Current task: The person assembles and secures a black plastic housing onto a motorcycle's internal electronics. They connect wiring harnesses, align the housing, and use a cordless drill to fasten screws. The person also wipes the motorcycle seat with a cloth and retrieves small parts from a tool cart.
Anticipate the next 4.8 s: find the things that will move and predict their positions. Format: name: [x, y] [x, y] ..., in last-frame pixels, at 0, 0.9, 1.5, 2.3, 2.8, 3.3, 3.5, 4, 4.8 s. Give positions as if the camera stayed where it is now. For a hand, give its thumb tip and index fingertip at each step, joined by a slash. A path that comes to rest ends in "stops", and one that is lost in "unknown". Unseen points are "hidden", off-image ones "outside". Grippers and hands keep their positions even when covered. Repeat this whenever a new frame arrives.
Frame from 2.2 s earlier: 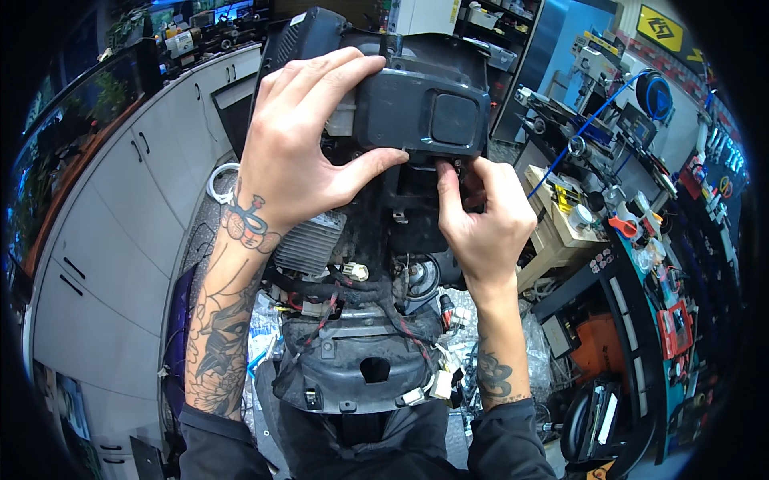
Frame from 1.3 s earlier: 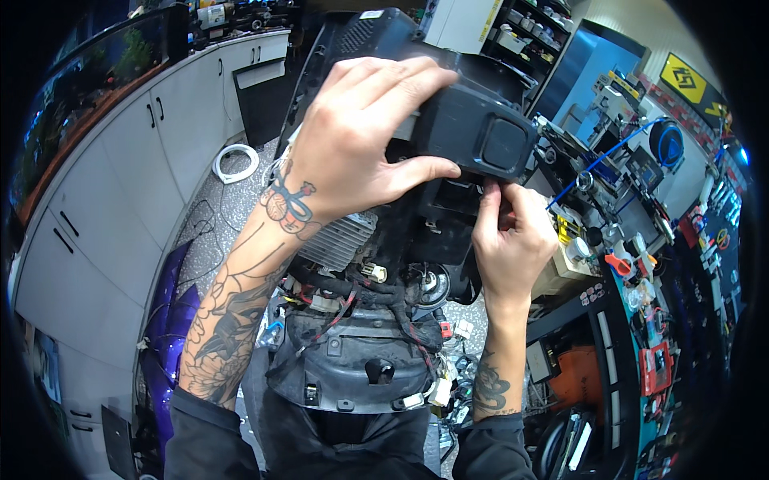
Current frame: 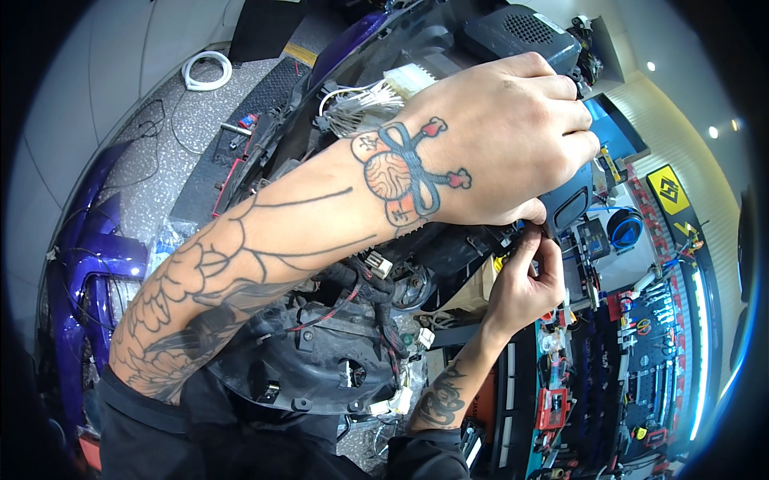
black plastic housing: [562, 198] [565, 194] [552, 183] [551, 182] [549, 173] [544, 169] [543, 167] [553, 180] [553, 178]
wiring harness with connectors: [361, 276] [361, 276] [361, 276] [361, 276] [361, 276] [361, 276] [361, 276] [361, 276] [319, 256]
left hand: [544, 193]/[566, 149] [538, 195]/[566, 146] [518, 197]/[584, 138] [521, 196]/[584, 135] [520, 180]/[578, 128] [510, 174]/[568, 117] [499, 171]/[563, 111] [503, 183]/[569, 123] [268, 247]/[277, 158]
right hand: [531, 227]/[528, 226] [529, 226]/[528, 225] [520, 224]/[523, 223] [522, 219]/[522, 225] [520, 216]/[522, 223] [516, 215]/[519, 221] [515, 214]/[519, 220] [501, 226]/[518, 228] [520, 203]/[572, 176]

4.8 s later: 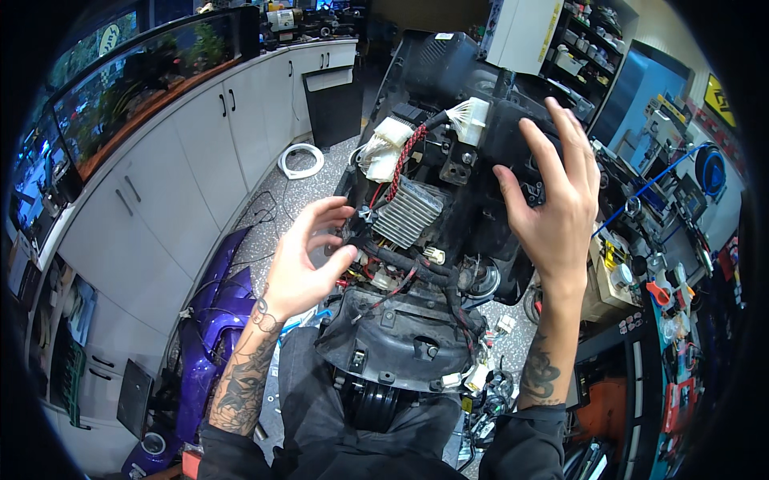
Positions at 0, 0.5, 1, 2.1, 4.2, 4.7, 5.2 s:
wiring harness with connectors: [382, 252] [416, 257] [443, 246] [444, 184] hidden hidden hidden
left hand: [350, 253]/[344, 200] [396, 280]/[390, 216] [428, 270]/[457, 226] [418, 195]/[439, 158] unknown
right hand: [510, 171]/[528, 127] [501, 162]/[527, 117] [500, 159]/[530, 117] [496, 163]/[521, 125] [477, 458]/[477, 454] [414, 471]/[423, 473] [406, 474]/[431, 474]

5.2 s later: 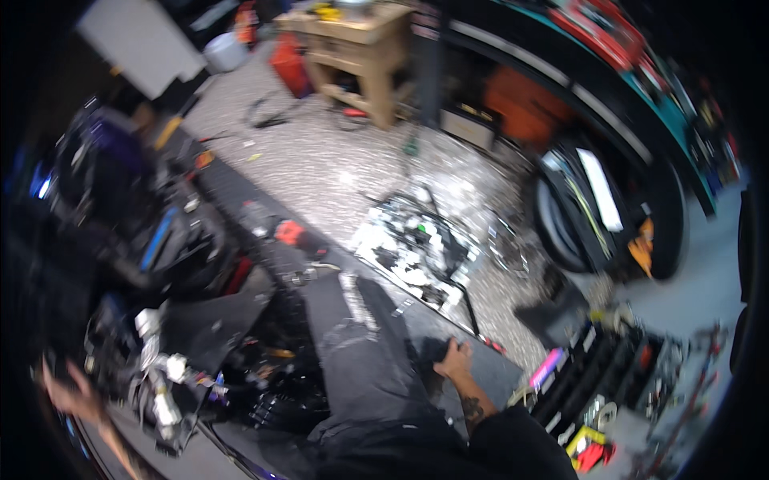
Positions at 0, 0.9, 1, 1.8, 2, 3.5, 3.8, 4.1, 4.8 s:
black plastic housing: hidden [27, 302] [24, 307] [65, 271] [64, 266] hidden hidden hidden hidden
white plastic bag: hidden hidden [74, 202] [74, 202] [74, 202] [40, 184] [51, 190] [39, 188] [54, 184]
right hand: [435, 365]/[455, 338] [116, 188]/[124, 165] [67, 168]/[86, 156] [144, 121]/[167, 147] [138, 121]/[164, 149] [69, 145]/[71, 147] [51, 213]/[53, 216] [43, 204]/[44, 204] [80, 194]/[82, 196]

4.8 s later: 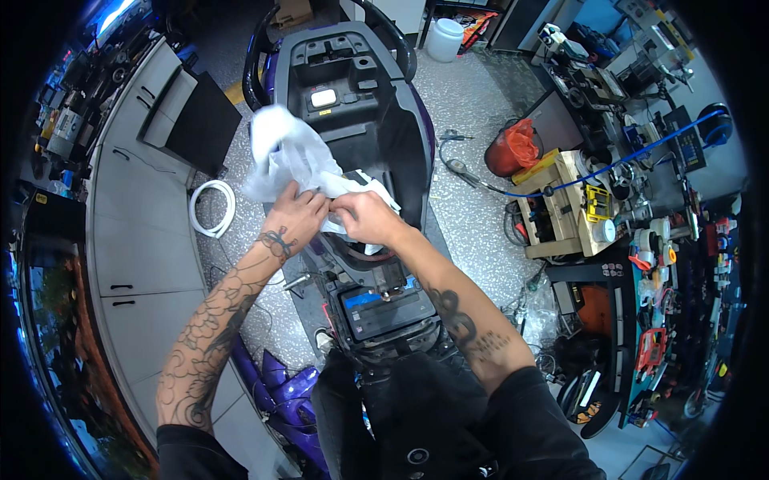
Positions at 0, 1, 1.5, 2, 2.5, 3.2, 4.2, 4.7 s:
white plastic bag: [306, 168] [368, 202] [352, 216] [360, 216] [367, 206] [349, 157] [355, 174] [355, 174]
left hand: [314, 219]/[320, 209] [328, 274]/[330, 268] [350, 303]/[367, 276] [434, 282]/[417, 237] [423, 270]/[418, 234] [330, 144]/[332, 141] [322, 221]/[313, 201] [417, 441]/[399, 403]
right hand: [345, 212]/[337, 207] [391, 185]/[398, 157] [406, 146]/[400, 142] [401, 152]/[400, 147] [389, 145]/[395, 152] [483, 228]/[482, 183] [585, 401]/[586, 394] [526, 462]/[524, 459]

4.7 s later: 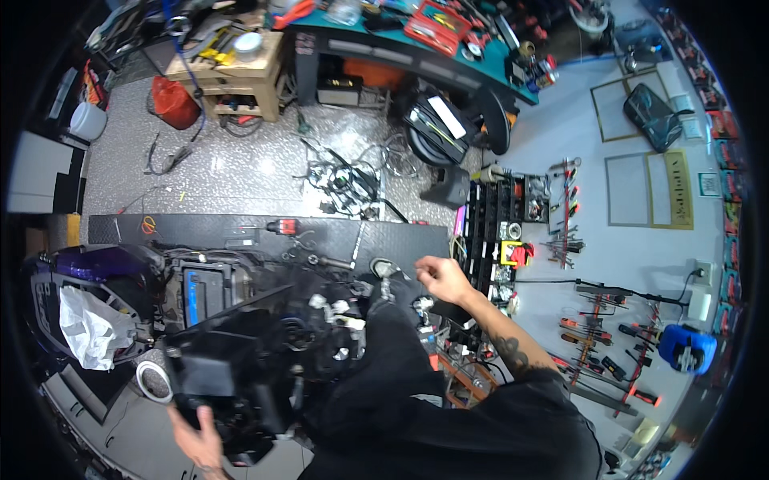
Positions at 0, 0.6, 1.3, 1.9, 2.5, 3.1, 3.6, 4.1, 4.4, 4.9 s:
left hand: [201, 406]/[170, 397] [152, 413]/[152, 414] [144, 407]/[156, 429] unknown
right hand: [421, 270]/[420, 267] [501, 315]/[499, 320] [511, 295]/[509, 297] [463, 261]/[458, 260] [455, 213]/[453, 211] [406, 201]/[402, 198] [396, 213]/[392, 209] [392, 234]/[388, 227] [397, 240]/[396, 233] [410, 242]/[420, 229]

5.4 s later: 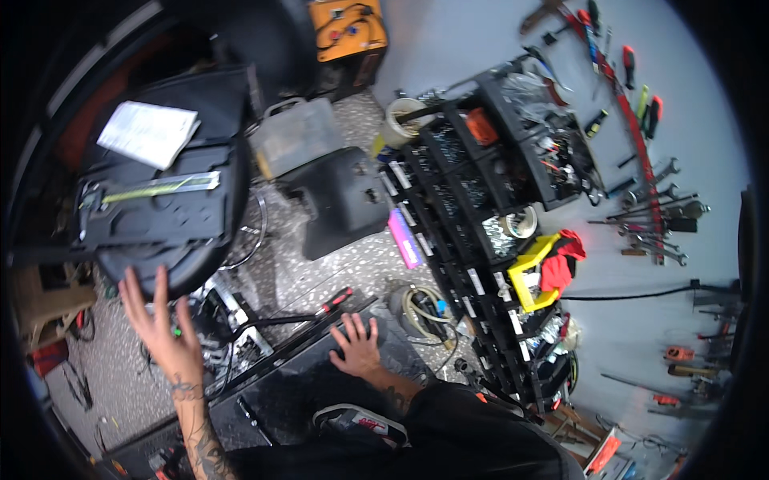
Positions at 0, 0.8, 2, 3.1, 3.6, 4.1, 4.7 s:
left hand: [177, 296]/[161, 263] [317, 370]/[294, 348] [341, 373]/[302, 359] [469, 164]/[473, 141] [470, 145]/[495, 107] [469, 169]/[491, 123] [439, 260]/[436, 250]
right hand: [331, 353]/[332, 327] [327, 359]/[327, 332] [327, 354]/[328, 327] [357, 309]/[368, 307] [356, 312]/[366, 310] [352, 311]/[362, 308] [349, 314]/[362, 308]

